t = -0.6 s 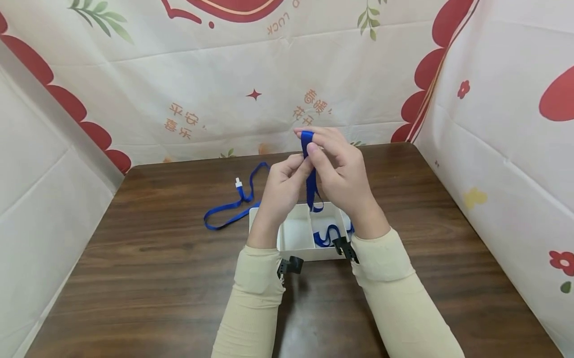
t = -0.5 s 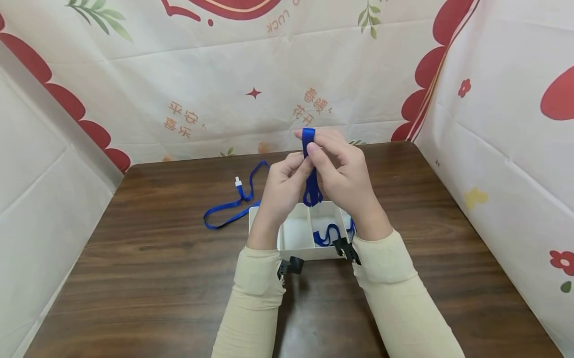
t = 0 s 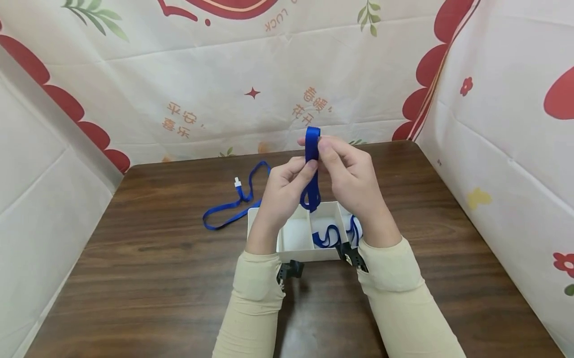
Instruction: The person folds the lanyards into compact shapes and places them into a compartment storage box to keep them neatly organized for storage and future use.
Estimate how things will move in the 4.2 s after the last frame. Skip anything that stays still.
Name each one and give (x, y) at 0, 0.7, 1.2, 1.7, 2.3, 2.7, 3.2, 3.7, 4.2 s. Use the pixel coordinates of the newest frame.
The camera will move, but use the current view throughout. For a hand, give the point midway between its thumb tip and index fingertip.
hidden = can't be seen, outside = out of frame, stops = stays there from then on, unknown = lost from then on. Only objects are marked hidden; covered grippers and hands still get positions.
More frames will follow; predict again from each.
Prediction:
blue lanyard with white clip: (311, 169) (302, 168) (287, 161) (261, 155) (255, 156) (249, 155) (265, 156) (265, 147) (270, 142)
left hand: (327, 165) (317, 161) (301, 150) (263, 137) (250, 134) (242, 134) (258, 127) (266, 119) (271, 97)
right hand: (323, 140) (322, 151) (309, 179) (324, 171) (312, 193) (314, 193) (294, 200) (300, 199) (301, 194)

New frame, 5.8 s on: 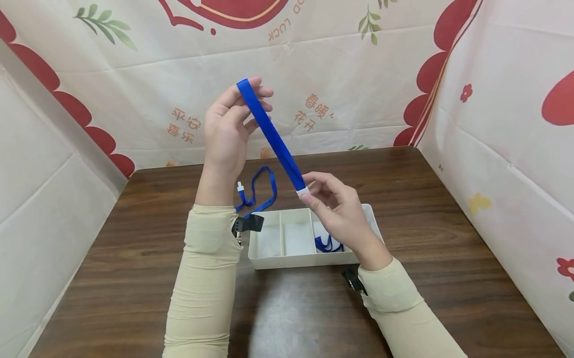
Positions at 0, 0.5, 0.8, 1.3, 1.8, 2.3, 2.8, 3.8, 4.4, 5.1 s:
blue lanyard with white clip: (273, 137) (272, 142) (274, 139) (273, 134) (282, 133) (288, 135) (288, 135) (287, 131) stops
left hand: (264, 89) (276, 87) (274, 84) (268, 84) (285, 92) (294, 101) (298, 106) (292, 94) (285, 95) (285, 93)
right hand: (310, 190) (300, 206) (304, 203) (309, 192) (311, 191) (314, 189) (314, 193) (309, 196) (309, 195) (313, 193)

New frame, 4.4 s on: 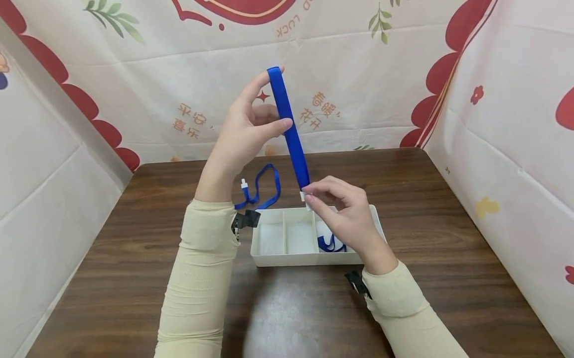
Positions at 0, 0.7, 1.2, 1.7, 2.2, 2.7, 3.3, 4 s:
left hand: (295, 93) (295, 91) (291, 97) (290, 94) (295, 97) (295, 94) (305, 99) (305, 100)

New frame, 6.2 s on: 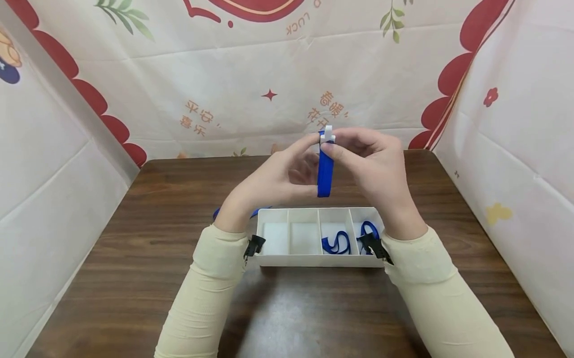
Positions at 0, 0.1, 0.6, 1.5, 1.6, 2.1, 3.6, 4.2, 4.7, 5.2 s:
blue lanyard with white clip: (326, 164) (326, 165) (321, 181) (322, 189) (319, 191) (317, 191) (325, 172) (327, 171) (329, 179) (312, 188)
left hand: (338, 166) (337, 168) (324, 166) (320, 177) (321, 172) (322, 174) (328, 176) (333, 177) (340, 191) (316, 174)
right hand: (335, 139) (337, 139) (329, 163) (328, 177) (326, 179) (325, 177) (342, 152) (346, 152) (340, 158) (322, 180)

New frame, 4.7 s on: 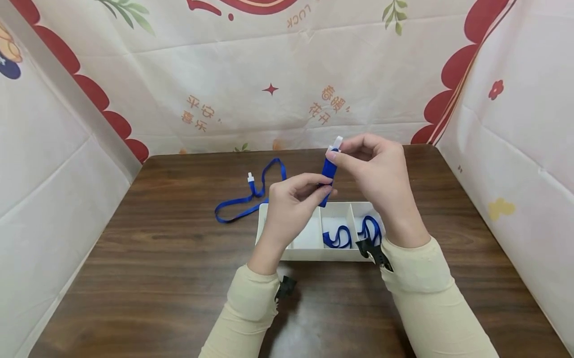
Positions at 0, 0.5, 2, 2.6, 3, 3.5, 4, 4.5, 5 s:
blue lanyard with white clip: (329, 173) (312, 182) (306, 178) (311, 183) (312, 178) (318, 168) (318, 171) stops
left hand: (341, 186) (317, 168) (315, 172) (319, 169) (319, 169) (318, 171) (323, 176) (323, 173) (314, 172)
right hand: (341, 152) (322, 174) (315, 186) (319, 182) (318, 177) (324, 167) (322, 171) (325, 175) (327, 170)

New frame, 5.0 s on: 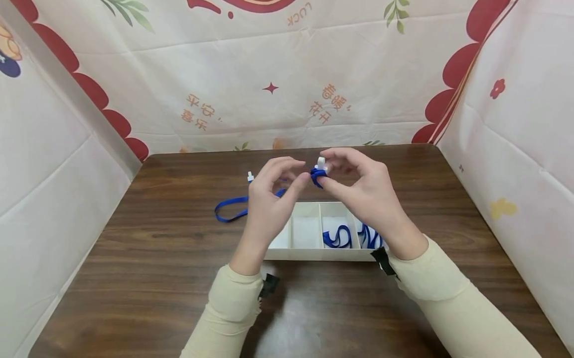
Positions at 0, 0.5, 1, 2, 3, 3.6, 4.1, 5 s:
blue lanyard with white clip: (319, 174) (311, 191) (301, 211) (304, 235) stops
blue lanyard with white clip: (244, 200) (244, 200) (244, 200) (244, 200) (244, 200) (244, 200) (244, 200) (261, 195)
left hand: (315, 172) (289, 213) (284, 220) (285, 222) (285, 221) (288, 217) (269, 185) (263, 190)
right hand: (328, 170) (318, 189) (310, 203) (300, 224) (312, 208) (326, 195) (313, 184) (268, 193)

